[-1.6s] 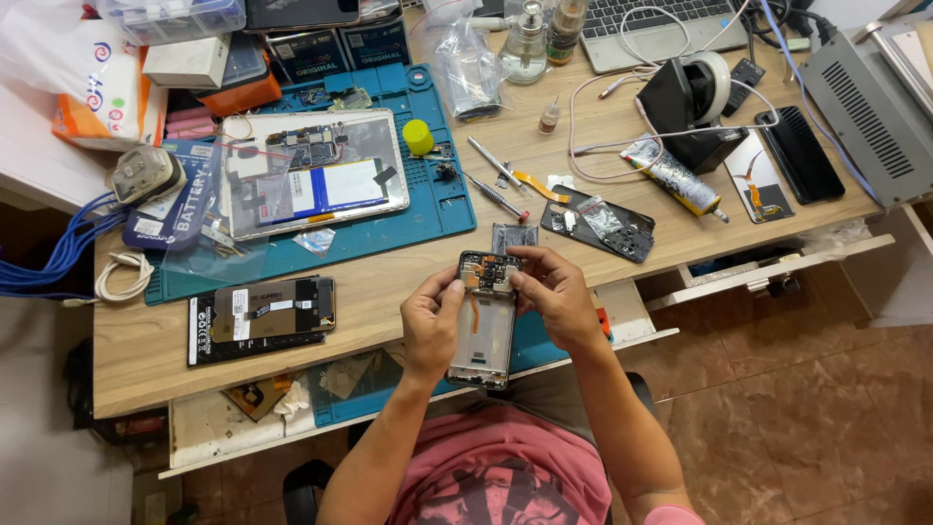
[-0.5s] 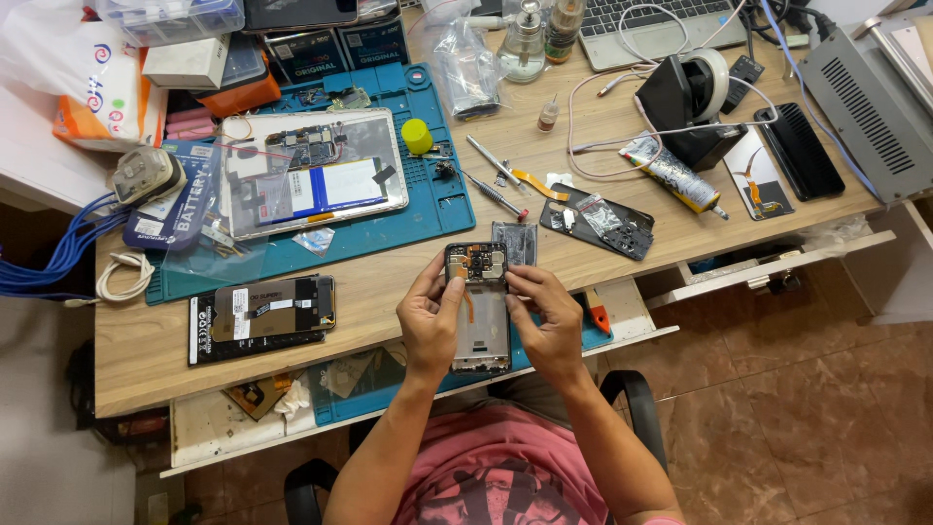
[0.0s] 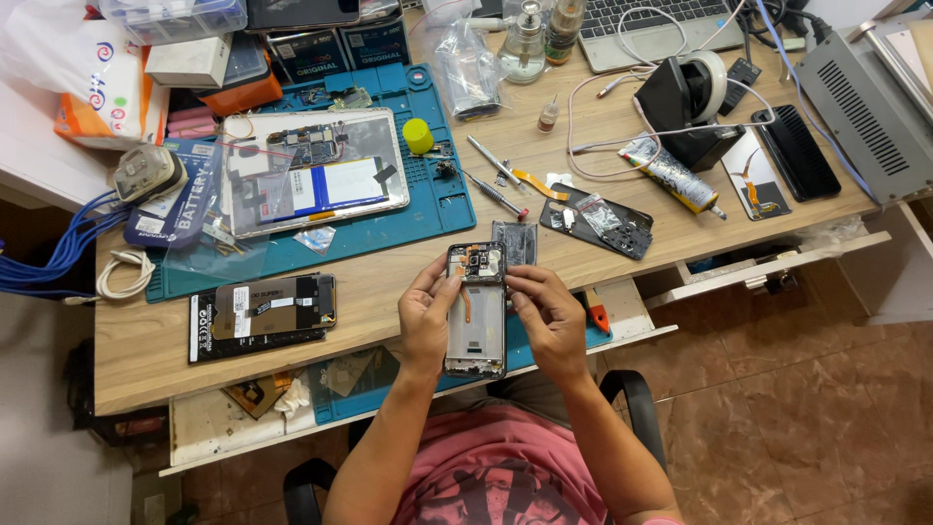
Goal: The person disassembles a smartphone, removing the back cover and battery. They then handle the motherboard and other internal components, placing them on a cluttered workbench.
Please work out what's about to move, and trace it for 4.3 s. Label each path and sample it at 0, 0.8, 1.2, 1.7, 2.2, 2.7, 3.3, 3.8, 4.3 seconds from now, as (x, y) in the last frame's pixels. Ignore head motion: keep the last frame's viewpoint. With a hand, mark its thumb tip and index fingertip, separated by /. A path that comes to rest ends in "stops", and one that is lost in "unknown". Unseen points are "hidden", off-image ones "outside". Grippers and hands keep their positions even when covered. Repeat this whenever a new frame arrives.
opened smartphone chassis with motherboard: (475, 309) (484, 306) (491, 307) (487, 309) (486, 312) (483, 316) (482, 316) (480, 324) (482, 333)
left hand: (458, 279)/(451, 252) (461, 286)/(447, 254) (470, 295)/(457, 265) (461, 282)/(450, 254) (457, 281)/(453, 259) (455, 281)/(455, 263) (456, 282)/(456, 264) (463, 283)/(465, 269) (471, 286)/(477, 271)
right hand: (516, 291)/(506, 276) (521, 287)/(515, 278) (518, 276)/(520, 282) (512, 284)/(516, 281) (508, 289)/(511, 276) (502, 302)/(497, 278) (517, 297)/(530, 255) (513, 307)/(532, 260) (512, 315)/(529, 254)

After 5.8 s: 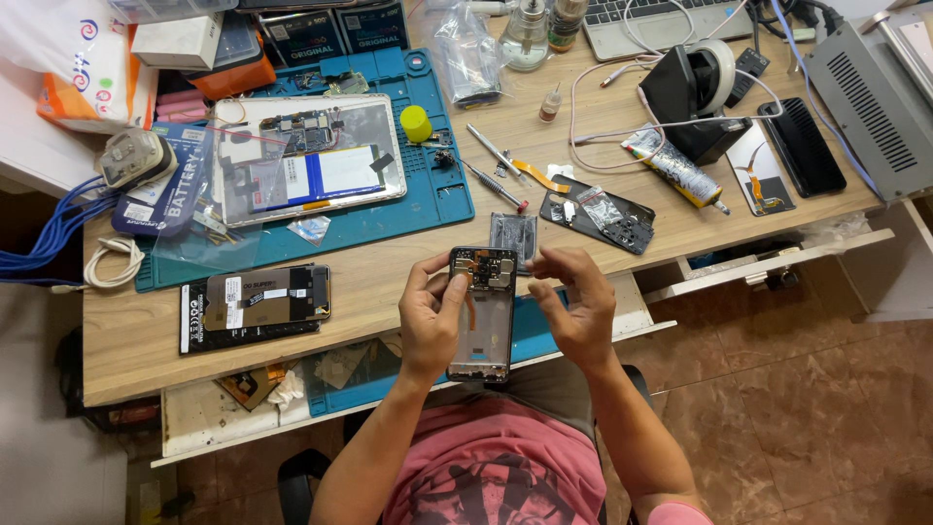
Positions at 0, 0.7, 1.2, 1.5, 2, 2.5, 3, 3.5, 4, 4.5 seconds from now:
opened smartphone chassis with motherboard: (481, 315) (487, 306) (483, 289) (481, 277) (480, 265) stops
left hand: (459, 277)/(456, 254) (466, 280)/(468, 248) (465, 248)/(479, 241) (466, 235)/(475, 241) (456, 223)/(468, 220) (451, 228)/(460, 226) (458, 231)/(464, 229) (453, 239)/(466, 230) (461, 234)/(469, 226) (455, 227)/(463, 217)
right hand: (532, 281)/(541, 246) (507, 277)/(518, 251) (500, 263)/(511, 239) (492, 251)/(504, 231) (483, 237)/(493, 220) (475, 239)/(485, 222) (477, 238)/(487, 221) (477, 235)/(490, 222) (478, 235)/(493, 230) (476, 256)/(488, 223)

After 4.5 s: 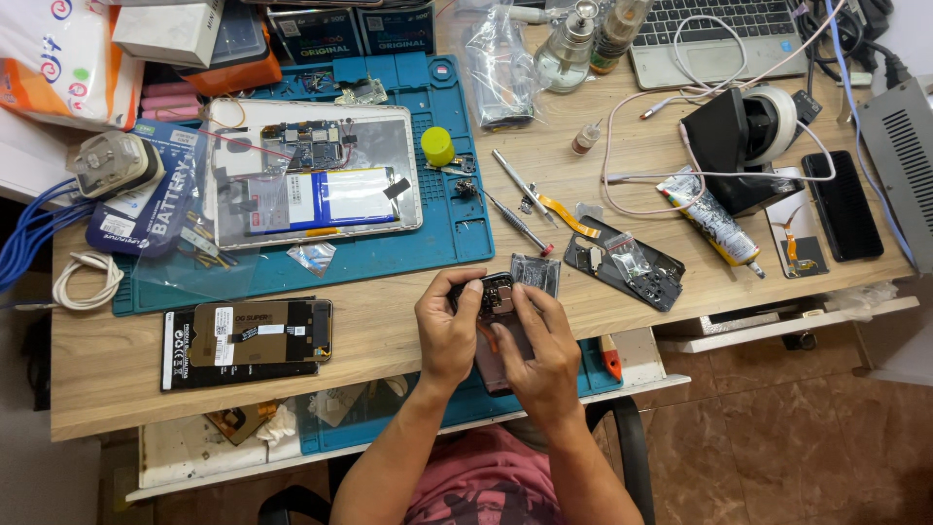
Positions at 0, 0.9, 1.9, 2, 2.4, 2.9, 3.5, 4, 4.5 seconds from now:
opened smartphone chassis with motherboard: (494, 331) (497, 341) (504, 352) (505, 357) (500, 365) (504, 358) stops
left hand: (475, 282)/(485, 271) (482, 294)/(490, 281) (490, 340)/(506, 286) (485, 341)/(503, 284) (476, 349)/(499, 289) (481, 341)/(489, 279) (486, 339)/(496, 268) stops
right hand: (497, 320)/(515, 287) (504, 326)/(517, 298) (519, 328)/(524, 301) (517, 331)/(519, 306) (512, 341)/(517, 308) (521, 325)/(520, 288) (521, 322)/(519, 279) (519, 331)/(516, 294) (524, 329)/(536, 312)

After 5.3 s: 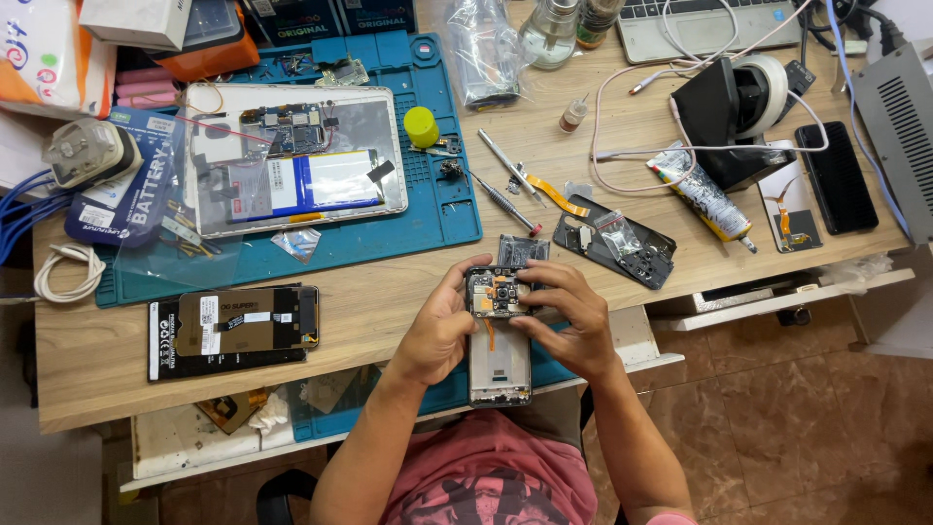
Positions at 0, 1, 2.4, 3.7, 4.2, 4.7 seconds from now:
opened smartphone chassis with motherboard: (499, 337) (499, 338) (497, 349) (495, 342) (492, 350) (491, 354)
left hand: (475, 328)/(489, 256) (478, 330)/(490, 261) (489, 318)/(489, 261) (493, 318)/(495, 264) (488, 305)/(497, 288) (486, 308)/(495, 293)
right hand: (507, 318)/(517, 298) (505, 311)/(512, 293) (511, 322)/(509, 292) (526, 296)/(521, 271) (522, 300)/(519, 278) (516, 303)/(513, 279)

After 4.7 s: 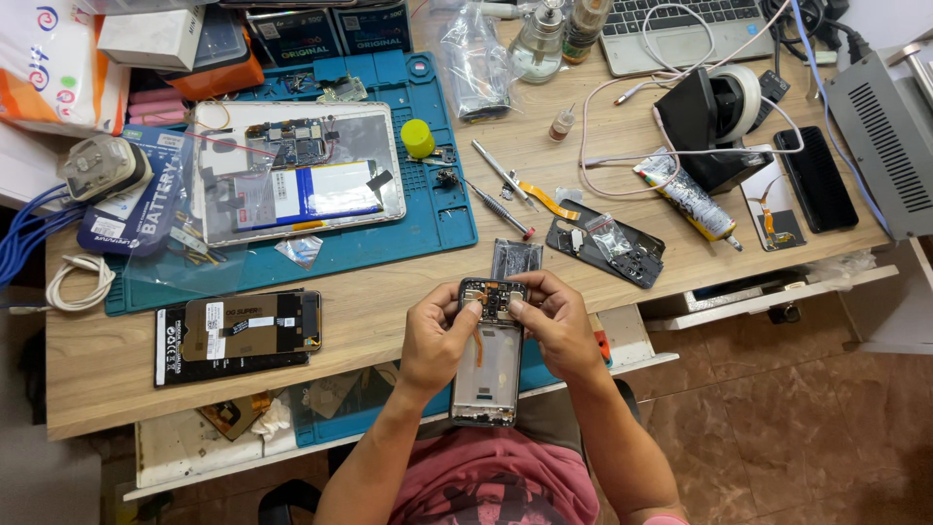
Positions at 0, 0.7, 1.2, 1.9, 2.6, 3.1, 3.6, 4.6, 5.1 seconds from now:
right hand: (511, 302)/(508, 280) (514, 292)/(507, 274) (504, 300)/(502, 272) (506, 301)/(504, 271) (503, 307)/(498, 257) (502, 311)/(508, 253) (503, 299)/(499, 260) (509, 304)/(503, 278) (508, 309)/(501, 282)

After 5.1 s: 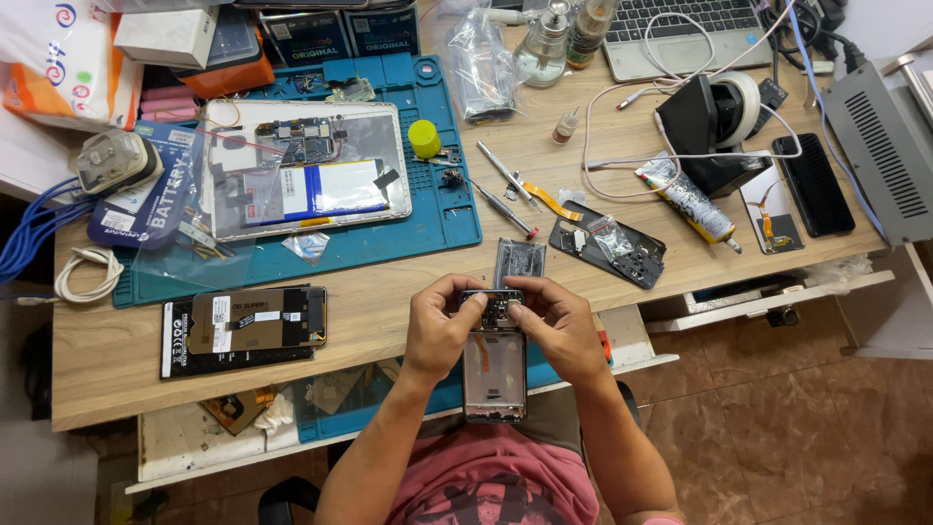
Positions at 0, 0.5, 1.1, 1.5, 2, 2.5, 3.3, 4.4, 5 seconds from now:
opened smartphone chassis with motherboard: (494, 354) (494, 323) (484, 303) (486, 306) (465, 323) (460, 322) (461, 332) (469, 336) (468, 338)
left hand: (483, 296)/(487, 291) (510, 318)/(473, 272) (518, 322)/(489, 276) (518, 322)/(485, 273) (452, 311)/(486, 293) (430, 294)/(474, 279) (431, 305)/(478, 285) (445, 317)/(484, 297) (445, 320)/(483, 297)
right hand: (512, 306)/(506, 280) (529, 273)/(525, 254) (520, 275)/(519, 255) (522, 272)/(520, 255) (543, 291)/(527, 265) (543, 277)/(530, 261) (533, 306)/(499, 266) (518, 321)/(495, 277) (511, 328)/(492, 279)

